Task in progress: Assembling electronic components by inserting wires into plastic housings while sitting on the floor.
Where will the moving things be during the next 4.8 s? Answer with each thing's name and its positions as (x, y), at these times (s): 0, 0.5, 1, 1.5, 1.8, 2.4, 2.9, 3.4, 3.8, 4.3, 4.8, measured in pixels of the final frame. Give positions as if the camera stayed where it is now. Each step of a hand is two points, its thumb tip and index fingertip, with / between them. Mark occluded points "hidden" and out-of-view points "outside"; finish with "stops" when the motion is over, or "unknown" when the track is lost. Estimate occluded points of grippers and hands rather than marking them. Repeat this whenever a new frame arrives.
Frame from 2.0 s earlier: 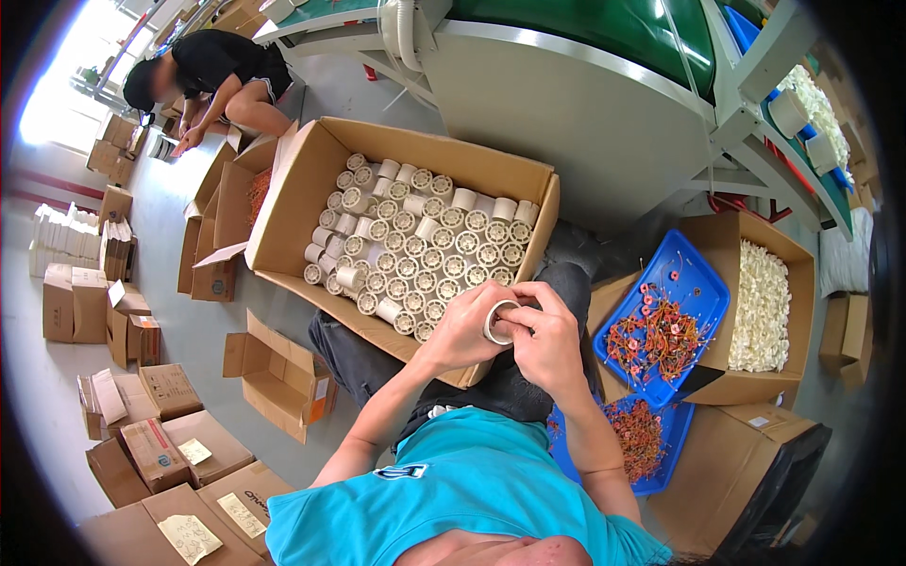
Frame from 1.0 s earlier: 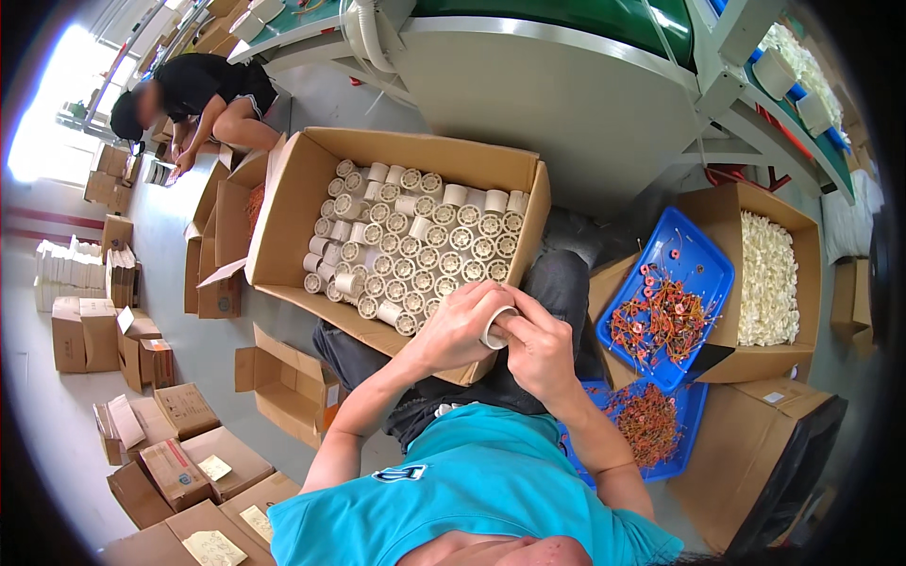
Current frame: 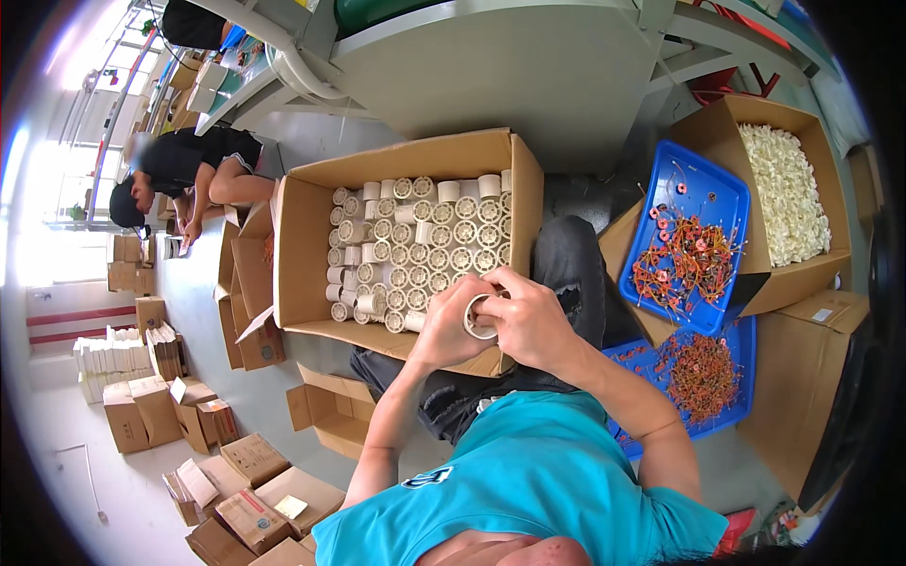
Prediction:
white cylindrical plastic housing: (480, 316) (486, 312) (486, 260) outside outside outside stops
white cylindrical plastic housing: (449, 191) (449, 191) (449, 191) (449, 191) (449, 191) (449, 191) (468, 227) (493, 277) (501, 298) (527, 308) (498, 285)
orange wire with pink ring: hidden hidden hidden hidden hidden (713, 221) (661, 233) (553, 249) (549, 261) (553, 290) (559, 254)
left hand: (498, 320)/(492, 296) (495, 310)/(491, 290) (499, 275)/(476, 230) outside outside (454, 200)/(441, 186) (466, 181)/(454, 178) (461, 287)/(490, 259) (517, 322)/(515, 281) (544, 337)/(536, 302) (518, 303)/(493, 266)
right hand: (487, 319)/(481, 312) (486, 315)/(478, 306) (524, 272)/(518, 255) (687, 200)/(699, 187) (683, 196)/(688, 198) (712, 220)/(711, 205) (667, 258)/(667, 243) (572, 265)/(567, 249) (565, 276)/(559, 262) (558, 293)/(552, 277) (588, 255)/(586, 239)

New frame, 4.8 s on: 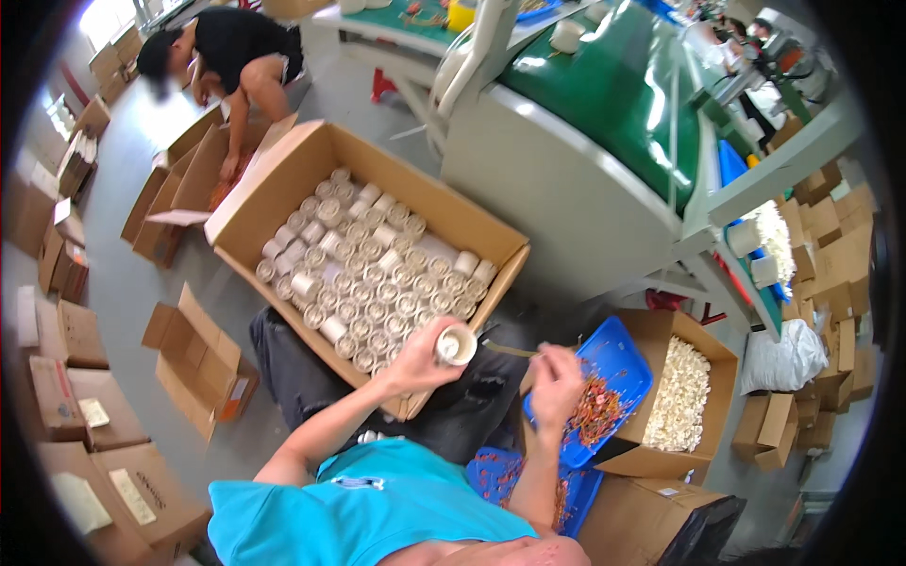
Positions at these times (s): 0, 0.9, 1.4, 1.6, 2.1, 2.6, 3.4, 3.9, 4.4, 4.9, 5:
white cylindrical plastic housing: (454, 345) (463, 350) (472, 361) (469, 362) (464, 369) (466, 369) (467, 372) (516, 173) (550, 45) (565, 42) (565, 42)
orange wire with pink ring: (515, 351) (495, 358) hidden hidden hidden hidden hidden hidden hidden hidden hidden
left hand: (464, 369)/(465, 329) (469, 353)/(472, 328) (478, 369)/(486, 345) (479, 372)/(486, 347) (473, 381)/(482, 359) (474, 375)/(483, 355) (473, 384)/(481, 361) (525, 204)/(526, 155) (567, 64)/(545, 29) (436, 229)/(437, 209) (424, 236)/(423, 214)
right hand: (536, 363)/(542, 352) (505, 365)/(512, 350) (470, 365)/(474, 349) (468, 368)/(473, 353) (467, 372)/(468, 361) (466, 371)/(468, 357) (472, 374)/(467, 361) (595, 350)/(598, 339) (594, 370)/(596, 363) (645, 395)/(653, 389) (641, 392)/(648, 385)

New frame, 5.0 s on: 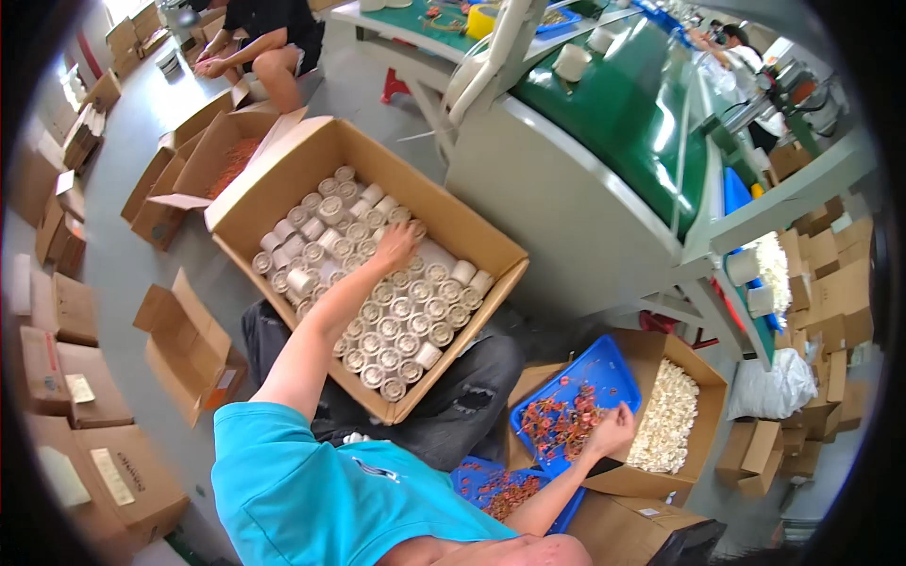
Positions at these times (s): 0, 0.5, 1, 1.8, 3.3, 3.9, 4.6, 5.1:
white cylindrical plastic housing: hidden hidden (430, 282) (460, 404) (448, 358) (470, 373) stops
orange wire with pink ring: (620, 408) (625, 440) (590, 421) (514, 393) (466, 387) hidden hidden hidden
left hand: (413, 244)/(413, 222) (414, 243)/(415, 230) (417, 296)/(413, 262) (452, 434)/(469, 408) (439, 356)/(447, 327) (457, 371)/(467, 348) (457, 380)/(468, 353) (456, 386)/(472, 358)
right hand: (622, 411)/(628, 405) (621, 438)/(629, 433) (588, 419)/(597, 412) (544, 405)/(543, 391) (480, 399)/(487, 380) (454, 377)/(464, 365) (454, 371)/(459, 358) (453, 372)/(458, 359)

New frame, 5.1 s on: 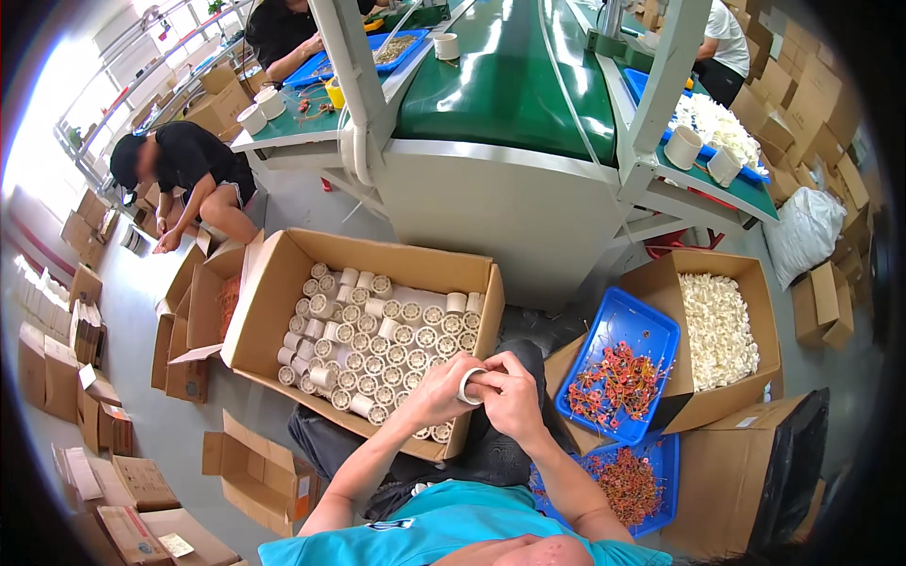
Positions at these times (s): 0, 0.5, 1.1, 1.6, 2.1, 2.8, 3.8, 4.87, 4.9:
white cylindrical plastic housing: (471, 386) (492, 356) (430, 74) (434, 66) stops
white cylindrical plastic housing: hidden hidden hidden hidden hidden hidden (438, 358) (461, 390) (460, 384)
orange wire with pink ring: hidden hidden hidden (637, 341) (647, 345) (611, 360) (564, 372) (505, 368) (511, 359)
left hand: (483, 400)/(482, 369) (485, 378)/(494, 345) (446, 82)/(415, 61) (441, 155)/(423, 131) (392, 310)/(380, 299) (411, 309)/(401, 299) (442, 380)/(447, 343) (477, 403)/(466, 374) (477, 397)/(465, 370)
right hand: (472, 389)/(471, 376) (487, 366)/(488, 352) (633, 342)/(633, 338) (633, 344)/(634, 340) (652, 356)/(654, 348) (612, 367)/(615, 355) (567, 367)/(565, 359) (525, 370)/(524, 359) (531, 367)/(530, 355)

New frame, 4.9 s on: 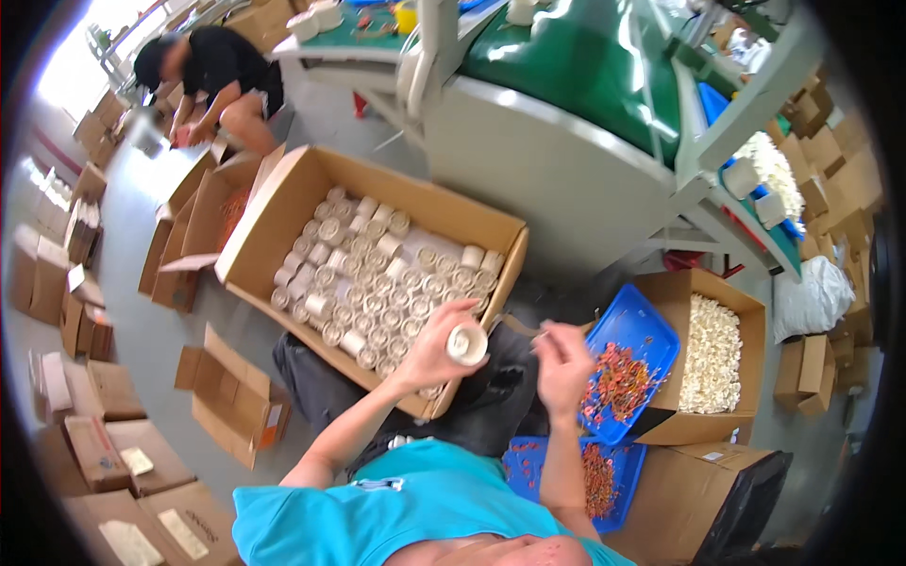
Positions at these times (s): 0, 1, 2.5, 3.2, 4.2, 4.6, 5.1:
white cylindrical plastic housing: (467, 344) (481, 350) (477, 354) (483, 353) (509, 26) (516, 20) (516, 20)
orange wire with pink ring: (524, 330) (492, 354) hidden hidden hidden hidden hidden
left hand: (482, 361)/(476, 330) (494, 352)/(488, 325) (479, 360)/(485, 331) (484, 355)/(495, 331) (517, 43)/(500, 10) (416, 204)/(411, 185) (407, 233)/(404, 215)
right hand: (542, 343)/(544, 331) (496, 360)/(503, 345) (474, 355)/(475, 341) (481, 352)/(481, 340) (576, 380)/(581, 375) (606, 383)/(609, 376) (622, 391)/(633, 381)

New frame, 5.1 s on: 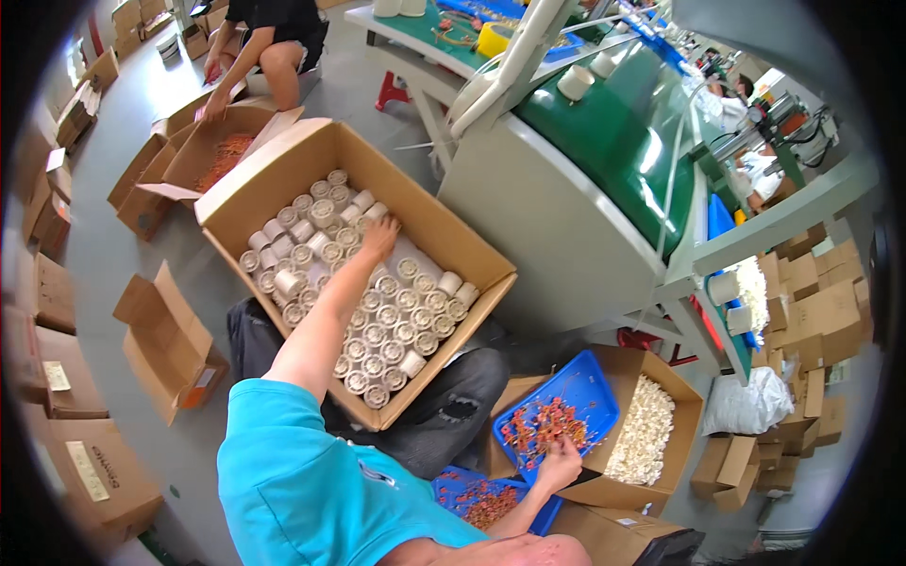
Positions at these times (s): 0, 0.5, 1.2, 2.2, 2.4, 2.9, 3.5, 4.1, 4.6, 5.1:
white cylindrical plastic housing: hidden (402, 242) (432, 411) (428, 371) (430, 373) (434, 383) (431, 380) (440, 395) stops
orange wire with pink ring: (558, 441) (591, 442) (466, 404) (463, 402) (461, 398) (455, 396) (459, 400) hidden hidden hidden
left hand: (383, 240)/(387, 221) (400, 260)/(394, 230) (431, 433)/(449, 396) (442, 386)/(438, 353) (443, 387)/(441, 356) (441, 396)/(450, 365) (437, 393)/(446, 364) (443, 408)/(457, 378) stops
right hand: (555, 442)/(567, 436) (585, 443)/(595, 438) (483, 406)/(481, 388) (477, 411)/(489, 398) (472, 406)/(484, 393) (467, 404)/(479, 394) (472, 406)/(483, 397) (446, 399)/(450, 386) stops

